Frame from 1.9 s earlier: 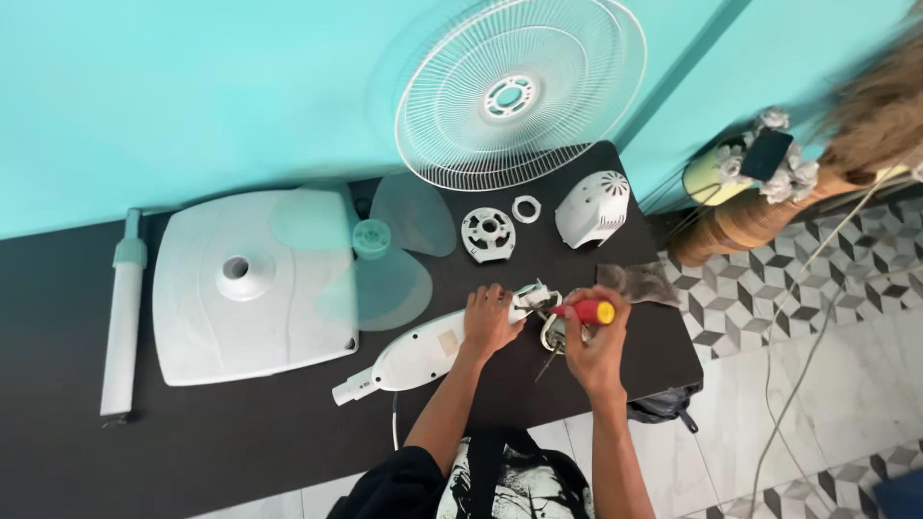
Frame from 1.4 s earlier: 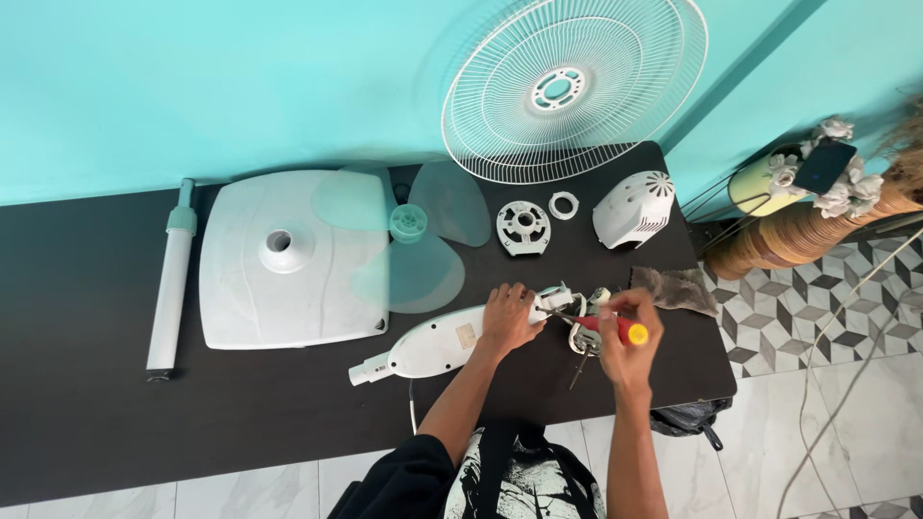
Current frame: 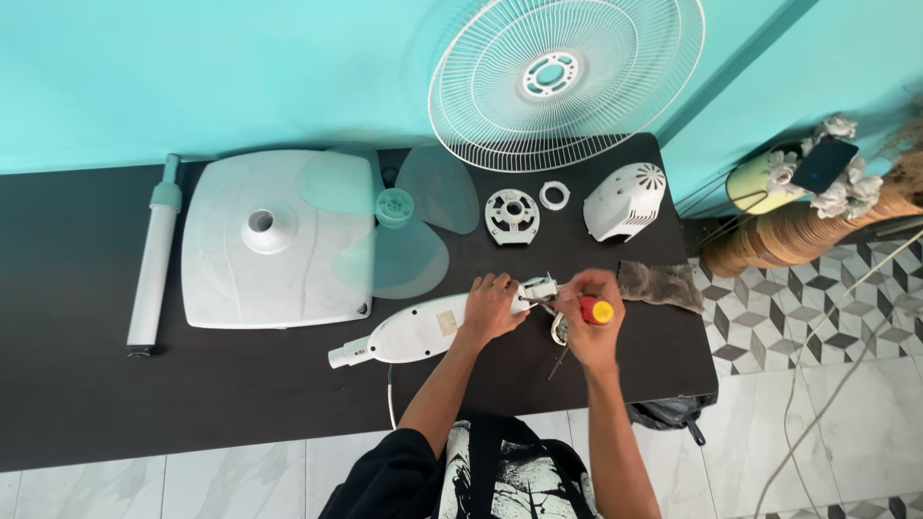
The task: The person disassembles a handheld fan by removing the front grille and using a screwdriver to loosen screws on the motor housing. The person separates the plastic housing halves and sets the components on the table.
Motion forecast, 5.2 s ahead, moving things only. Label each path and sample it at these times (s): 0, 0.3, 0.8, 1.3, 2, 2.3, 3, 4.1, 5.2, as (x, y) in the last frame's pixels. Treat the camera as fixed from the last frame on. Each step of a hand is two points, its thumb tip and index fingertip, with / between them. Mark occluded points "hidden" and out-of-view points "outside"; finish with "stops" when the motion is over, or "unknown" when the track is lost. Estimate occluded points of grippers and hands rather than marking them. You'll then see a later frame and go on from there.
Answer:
red screwdriver with yellow cap: (578, 306) (581, 307) (584, 318) (585, 301) (571, 303) (570, 303) (577, 308) (589, 314) (579, 336)
left hand: (524, 313)/(514, 287) (526, 313)/(516, 287) (527, 315)/(517, 288) (526, 313)/(517, 287) (527, 311)/(518, 285) (526, 311)/(517, 285) (525, 313)/(515, 288) (528, 317)/(518, 292) (479, 349)/(457, 305)
right hand: (563, 288)/(577, 282) (572, 305)/(621, 293) (579, 306)/(580, 294) (584, 303)/(613, 263) (566, 315)/(570, 264) (565, 299)/(575, 267) (562, 293)/(579, 277) (599, 327)/(628, 292) (618, 330)/(625, 329)

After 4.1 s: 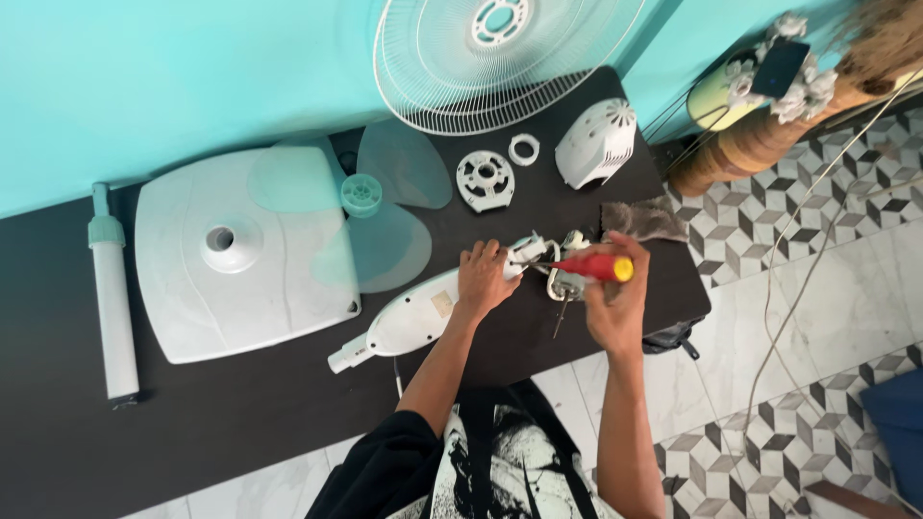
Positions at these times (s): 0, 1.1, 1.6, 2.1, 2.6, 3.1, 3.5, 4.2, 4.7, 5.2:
red screwdriver with yellow cap: (580, 265) (573, 289) (557, 300) (530, 297) (514, 296) (496, 285) (491, 287) (499, 289) (517, 310) (509, 297)
left hand: (518, 277)/(504, 255) (476, 319)/(446, 281) (475, 311)/(442, 275) (472, 309)/(441, 273) (470, 308)/(439, 270) (470, 308)/(441, 269) (473, 306)/(444, 268) (467, 310)/(448, 261) stops
right hand: (591, 277)/(615, 237) (610, 275)/(617, 274) (586, 286)/(594, 286) (542, 275)/(554, 281) (503, 283)/(514, 284) (492, 295)/(504, 279) (497, 302)/(503, 259) (485, 297)/(525, 256) (516, 299)/(513, 290) (516, 308)/(532, 281)

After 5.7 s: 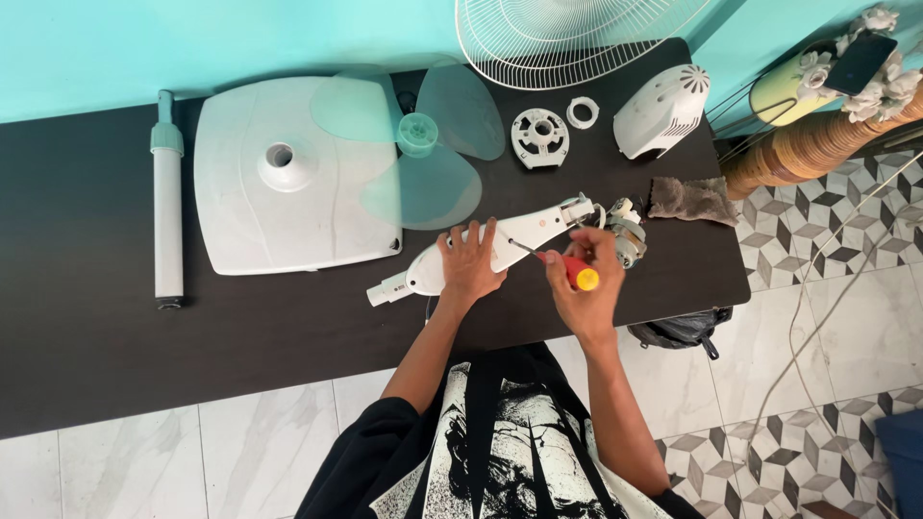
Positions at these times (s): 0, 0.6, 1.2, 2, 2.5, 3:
red screwdriver with yellow cap: (555, 261) (563, 265) (570, 270) (569, 254) (574, 240) (576, 242)
right hand: (550, 247)/(573, 234) (558, 254)/(568, 252) (565, 257)/(575, 254) (561, 240)/(574, 244) (569, 246)/(598, 212) (571, 227)/(613, 216)

